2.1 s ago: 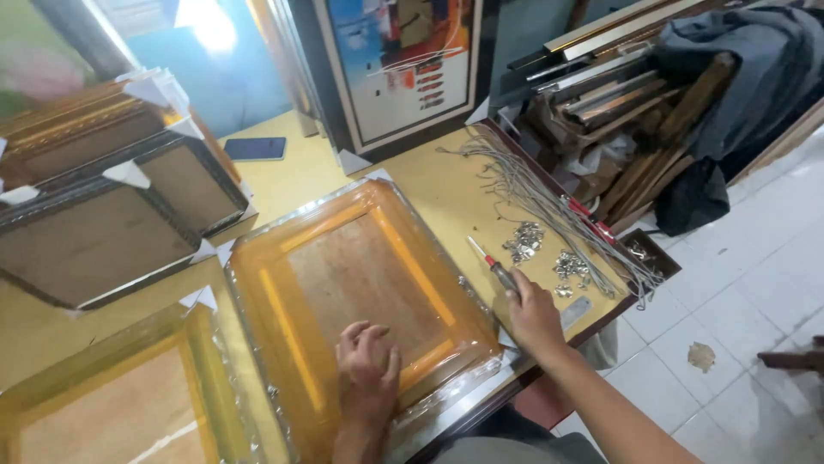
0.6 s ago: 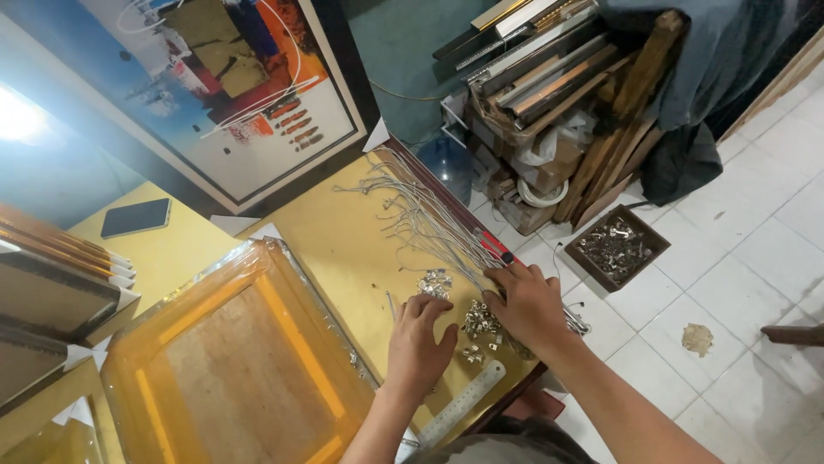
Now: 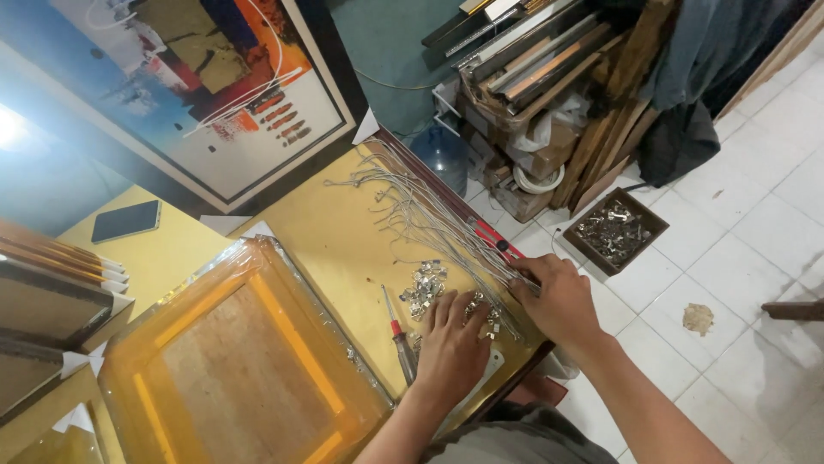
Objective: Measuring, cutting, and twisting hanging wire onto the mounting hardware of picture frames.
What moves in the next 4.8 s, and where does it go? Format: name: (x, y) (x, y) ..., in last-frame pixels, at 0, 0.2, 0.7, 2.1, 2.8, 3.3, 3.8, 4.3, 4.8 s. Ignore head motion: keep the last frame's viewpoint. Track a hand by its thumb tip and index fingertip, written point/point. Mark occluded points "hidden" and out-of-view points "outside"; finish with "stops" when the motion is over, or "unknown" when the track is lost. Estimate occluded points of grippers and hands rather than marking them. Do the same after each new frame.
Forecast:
looped gray hanging wire: hidden hidden (480, 276) (481, 253) (452, 239) (380, 298) (234, 437) (236, 457) outside
left hand: (483, 336)/(487, 308) (495, 339)/(488, 306) (504, 357)/(497, 312) (436, 214)/(446, 210) (338, 192)/(339, 186) (247, 304)/(249, 300) outside outside outside
right hand: (515, 281)/(511, 264) (532, 282)/(529, 268) (536, 311)/(534, 299) (504, 285)/(511, 281) (565, 292)/(565, 288) (506, 300)/(507, 295) (335, 360)/(349, 357) (335, 381)/(341, 376) (291, 394)/(291, 366)

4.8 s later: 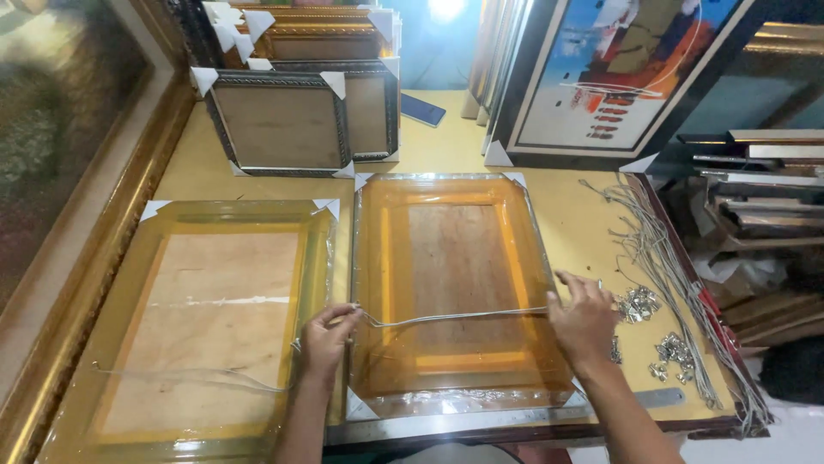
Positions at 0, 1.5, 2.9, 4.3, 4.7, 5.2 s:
looped gray hanging wire: (444, 317) (459, 337) (450, 334) stops
left hand: (363, 312)/(354, 307) (351, 306)/(350, 306) (350, 307)/(352, 303) (348, 308)/(350, 304) (347, 307)/(351, 305) (344, 302)/(343, 317)
right hand: (552, 292)/(556, 274) (366, 303)/(366, 302) (356, 310)/(360, 307) (355, 309)/(355, 308) (374, 302)/(374, 273) (355, 316)/(355, 315)

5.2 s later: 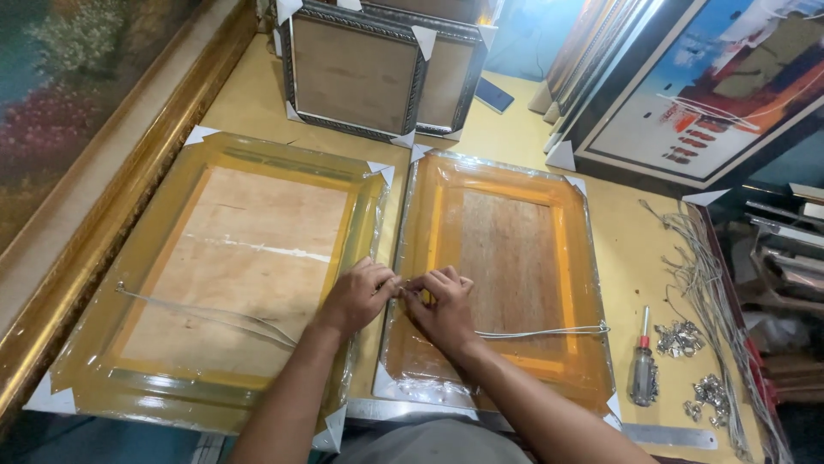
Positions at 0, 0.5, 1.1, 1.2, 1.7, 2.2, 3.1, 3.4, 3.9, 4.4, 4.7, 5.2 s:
left hand: (399, 279)/(393, 294) (394, 286)/(389, 282) (394, 286)/(392, 282) (391, 283)/(394, 278) (394, 282)/(392, 281) (386, 274)/(383, 273) (401, 280)/(393, 290) (389, 265)/(386, 269) (406, 287)/(399, 282) (393, 285)/(392, 280) stops
right hand: (406, 296)/(409, 295) (410, 299)/(417, 299) (402, 295)/(410, 295) (403, 294)/(409, 294) (400, 298)/(409, 274) (420, 280)/(422, 276) (400, 298)/(404, 289) (416, 286)/(418, 283) (417, 287)/(419, 285) (400, 291)/(411, 295) (401, 292)/(408, 294) (407, 288)/(408, 288)

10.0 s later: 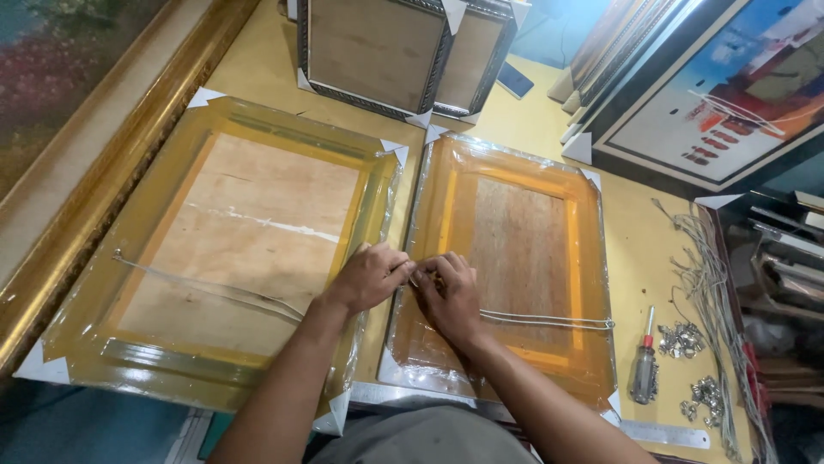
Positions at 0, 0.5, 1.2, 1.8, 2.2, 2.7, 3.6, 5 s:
looped gray hanging wire: (506, 317) (507, 317) (507, 316) (507, 315) (508, 314) (508, 313) (509, 306) (471, 294)
left hand: (410, 263)/(400, 281) (407, 257)/(403, 260) (407, 272)/(401, 271) (403, 270)/(401, 268) (405, 266)/(410, 266) (405, 264)/(399, 264) (393, 264)/(402, 257) (424, 296)/(433, 288)
right hand: (415, 273)/(420, 273) (423, 274)/(425, 276) (414, 280)/(420, 281) (411, 275)/(418, 280) (410, 276)/(418, 276) (413, 277)/(417, 274) (423, 270)/(420, 260) (472, 302)/(473, 292)

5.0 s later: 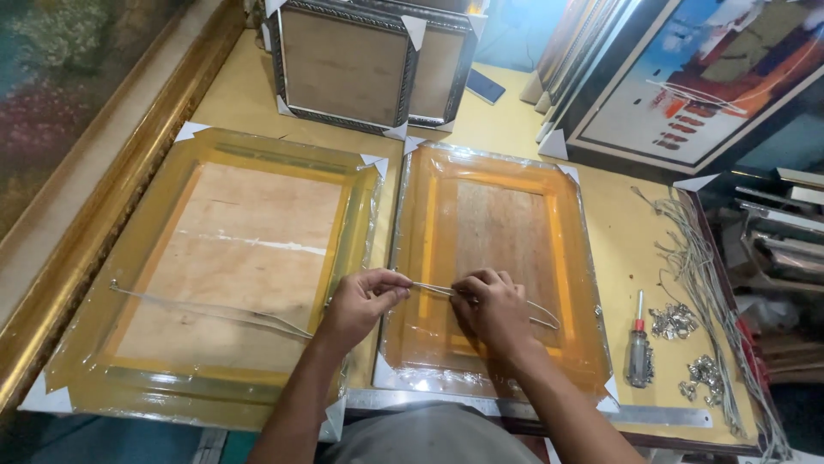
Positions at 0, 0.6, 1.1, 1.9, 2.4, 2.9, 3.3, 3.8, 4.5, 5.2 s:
looped gray hanging wire: (451, 291) (459, 287) (455, 314) (492, 257) (513, 262) (527, 311) (492, 298) (531, 311) (538, 309) (496, 306)
left hand: (403, 295)/(411, 287) (425, 293)/(431, 285) (444, 299)/(443, 291) (420, 303)/(403, 261) (437, 291)/(412, 243) (435, 286)/(415, 248) (404, 278)/(413, 276) (421, 286)/(424, 259) (611, 310)/(614, 307) (610, 305)/(616, 300)
right hand: (455, 300)/(455, 290) (488, 283)/(490, 277) (451, 308)/(449, 272) (589, 236)/(589, 219) (671, 222)/(679, 228) (670, 305)/(695, 299) (584, 321)/(578, 308) (618, 335)/(620, 367) (677, 332)/(681, 322) (646, 322)/(642, 315)

